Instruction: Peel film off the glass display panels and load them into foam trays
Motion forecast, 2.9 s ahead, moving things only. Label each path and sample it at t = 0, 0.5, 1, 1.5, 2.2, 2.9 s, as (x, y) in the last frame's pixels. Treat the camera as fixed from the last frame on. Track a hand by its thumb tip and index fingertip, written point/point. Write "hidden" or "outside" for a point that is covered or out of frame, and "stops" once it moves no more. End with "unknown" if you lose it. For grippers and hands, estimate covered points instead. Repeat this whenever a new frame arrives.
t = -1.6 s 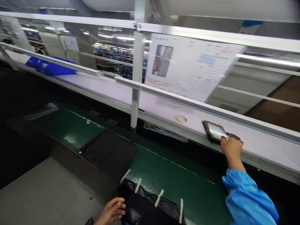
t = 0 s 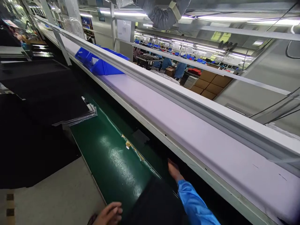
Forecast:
black display panel with silver back: (173, 164) (111, 161) (93, 163) (83, 169) outside outside
black display panel with silver back: (140, 136) (140, 136) (144, 139) (122, 158) hidden hidden
left hand: (121, 199)/(123, 201) (117, 162)/(119, 161) (97, 165)/(101, 163) (97, 165)/(102, 166) outside outside
right hand: (171, 166)/(167, 159) (136, 157)/(135, 149) (145, 147)/(146, 142) (131, 161)/(132, 157) outside outside

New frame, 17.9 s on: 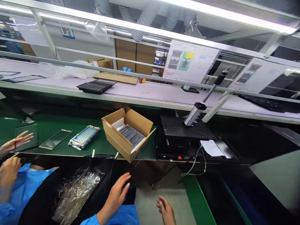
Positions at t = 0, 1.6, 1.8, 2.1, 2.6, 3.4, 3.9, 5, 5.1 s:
left hand: (128, 184)/(131, 177) (126, 140)/(129, 137) (126, 140)/(128, 138) (125, 138)/(128, 137) (125, 141)/(123, 140) (127, 148)/(128, 138) (130, 143)/(128, 137) stops
right hand: (159, 198)/(156, 198) (121, 125)/(122, 124) (121, 122)/(123, 122) (121, 127)/(124, 127) (126, 133)/(122, 132) (127, 132)/(123, 131) (125, 131)/(122, 131) (127, 134)/(120, 130) (127, 134)/(119, 130)

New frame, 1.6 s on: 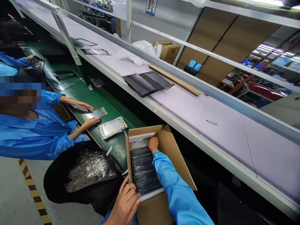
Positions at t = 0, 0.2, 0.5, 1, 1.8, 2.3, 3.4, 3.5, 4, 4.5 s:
left hand: (136, 198)/(141, 197) (135, 198)/(140, 197) (135, 198)/(140, 198) (135, 189)/(136, 179) (136, 185)/(145, 167) (143, 181)/(146, 167) (144, 179)/(144, 168) (143, 178)/(144, 167) (145, 188)/(145, 170) (149, 193)/(146, 173)
right hand: (147, 140)/(148, 138) (149, 136)/(151, 135) (145, 144)/(148, 144) (146, 157)/(144, 150) (149, 157)/(144, 150) (147, 153)/(144, 148) (148, 159)/(143, 144) (148, 159)/(142, 144) (146, 158)/(141, 146) (150, 155)/(149, 143)

